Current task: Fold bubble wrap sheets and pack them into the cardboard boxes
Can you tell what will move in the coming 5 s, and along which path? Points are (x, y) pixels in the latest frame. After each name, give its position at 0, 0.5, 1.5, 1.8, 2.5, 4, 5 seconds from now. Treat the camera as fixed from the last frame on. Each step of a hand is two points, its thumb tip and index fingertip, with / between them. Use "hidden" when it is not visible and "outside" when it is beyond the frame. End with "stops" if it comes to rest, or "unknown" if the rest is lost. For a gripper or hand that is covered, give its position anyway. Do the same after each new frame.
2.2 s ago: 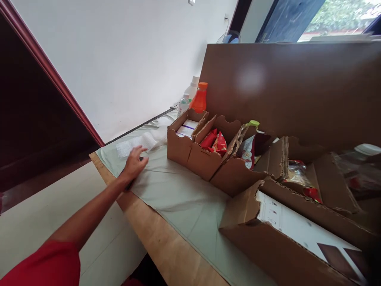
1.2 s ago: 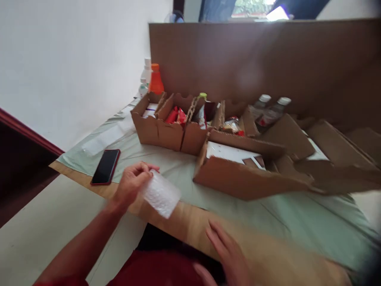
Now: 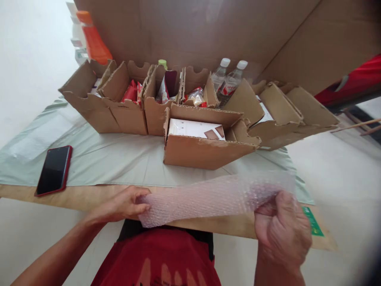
bubble wrap sheet: (211, 199) (198, 191) (197, 194) (194, 204) (151, 191) (147, 180) (145, 184)
left hand: (148, 206)/(143, 208) (156, 176)/(160, 172) (151, 184)/(148, 187) (137, 182)/(138, 179) (123, 208)/(141, 189) (136, 205)/(141, 193) (132, 190)/(131, 179)
right hand: (279, 188)/(273, 192) (231, 197)/(236, 187) (243, 197)/(240, 196) (237, 208)/(238, 202) (164, 221)/(158, 215) (158, 202)/(149, 200) (156, 194)/(148, 188)

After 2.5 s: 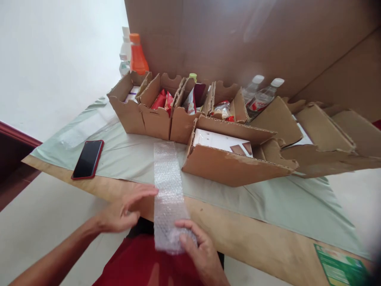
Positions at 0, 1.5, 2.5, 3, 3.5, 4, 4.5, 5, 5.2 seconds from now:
bubble wrap sheet: (169, 195) (166, 184) (163, 186) (173, 210) (342, 157) (264, 153) (266, 155) (311, 195) (255, 173)
cardboard box with white carton: (232, 155) (232, 155) (232, 155) (232, 155) (232, 155) (232, 155) (232, 155) (250, 183) (200, 163)
left hand: (142, 206)/(161, 191) (153, 206)/(159, 195) (150, 191)/(150, 179) (167, 211)/(169, 187) (179, 200)/(179, 177) (182, 199)/(190, 189) (181, 173)/(178, 156) (205, 186)/(199, 171) (184, 179)/(175, 162)
right hand: (180, 228)/(172, 221) (173, 207)/(165, 203) (172, 199)/(166, 191) (177, 227)/(176, 197) (355, 154)/(360, 152) (270, 149)/(268, 151) (320, 175)/(318, 169) unknown

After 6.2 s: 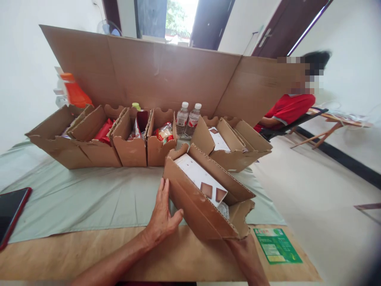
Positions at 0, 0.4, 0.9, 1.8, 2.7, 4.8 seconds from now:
bubble wrap sheet: (223, 211) (212, 198) hidden hidden hidden hidden
cardboard box with white carton: (205, 195) (204, 176) (196, 151) (191, 131) stops
cardboard box with rice cracker bag: (162, 137) (162, 137) (162, 137) (161, 144) (185, 175) (203, 170)
left hand: (180, 209)/(168, 179) (181, 202)/(180, 175) (176, 188)/(171, 174) (149, 196)/(150, 179) (156, 204)/(153, 182) (1, 141)/(9, 143)
right hand: (220, 225)/(224, 210) (209, 209)/(214, 203) (193, 176)/(199, 180) (167, 163)/(165, 166) (205, 207)/(211, 194) unknown

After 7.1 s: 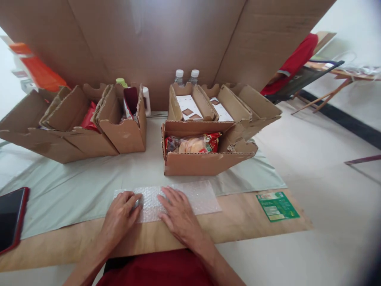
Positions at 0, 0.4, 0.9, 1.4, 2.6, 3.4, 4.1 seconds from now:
bubble wrap sheet: (168, 200) (165, 201) (167, 214) (151, 217) (143, 195) (142, 198) (145, 203)
left hand: (139, 202)/(143, 196) (117, 203)/(113, 197) (110, 195)/(111, 196) (121, 242)/(143, 217) (133, 214)/(136, 202) (130, 217)/(134, 203) (128, 219)/(132, 203)
right hand: (165, 211)/(159, 197) (211, 194)/(213, 186) (205, 220)/(208, 208) (162, 249)/(164, 239) (158, 214)/(153, 208) (154, 215)/(146, 207) (148, 208)/(145, 201)

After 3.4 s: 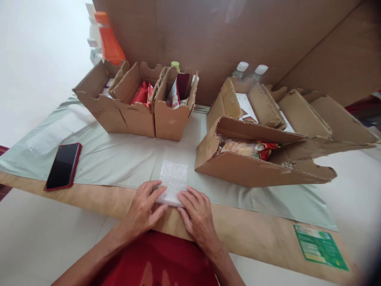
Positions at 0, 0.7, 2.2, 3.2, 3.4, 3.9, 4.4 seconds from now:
bubble wrap sheet: (173, 186) (176, 192) (279, 169) (251, 210) (239, 193) (216, 162) (201, 141)
cardboard box with rice cracker bag: (259, 156) (259, 156) (259, 156) (229, 186) (222, 171) (226, 159) (213, 124)
left hand: (161, 199)/(166, 188) (162, 201)/(164, 188) (188, 187)/(191, 169) (184, 188)/(179, 161) (180, 155)/(176, 136) (210, 199)/(196, 160) (191, 156)/(190, 143)
right hand: (183, 205)/(177, 196) (179, 198)/(177, 190) outside/(371, 158) (251, 216)/(251, 202) (224, 226)/(232, 209) (228, 193)/(226, 186) (220, 159)/(220, 156)

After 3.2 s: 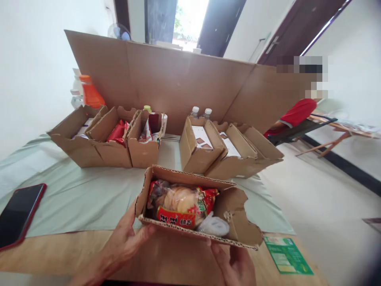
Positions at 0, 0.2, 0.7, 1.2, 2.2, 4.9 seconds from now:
bubble wrap sheet: (213, 226) (203, 212) (184, 185) (171, 167) hidden hidden
cardboard box with white carton: (201, 145) (201, 145) (201, 145) (201, 145) (208, 139) (206, 134)
cardboard box with rice cracker bag: (193, 207) (187, 192) (191, 182) (178, 153) (179, 141) (174, 135)
left hand: (154, 216)/(151, 189) (151, 183)/(148, 165) (181, 223)/(168, 186) (164, 182)/(163, 169) (163, 160)/(164, 155) (100, 176)/(106, 164)
right hand: (216, 233)/(217, 218) (198, 251)/(204, 231) (198, 214)/(197, 206) (188, 181)/(189, 178) (205, 154)/(202, 155) unknown

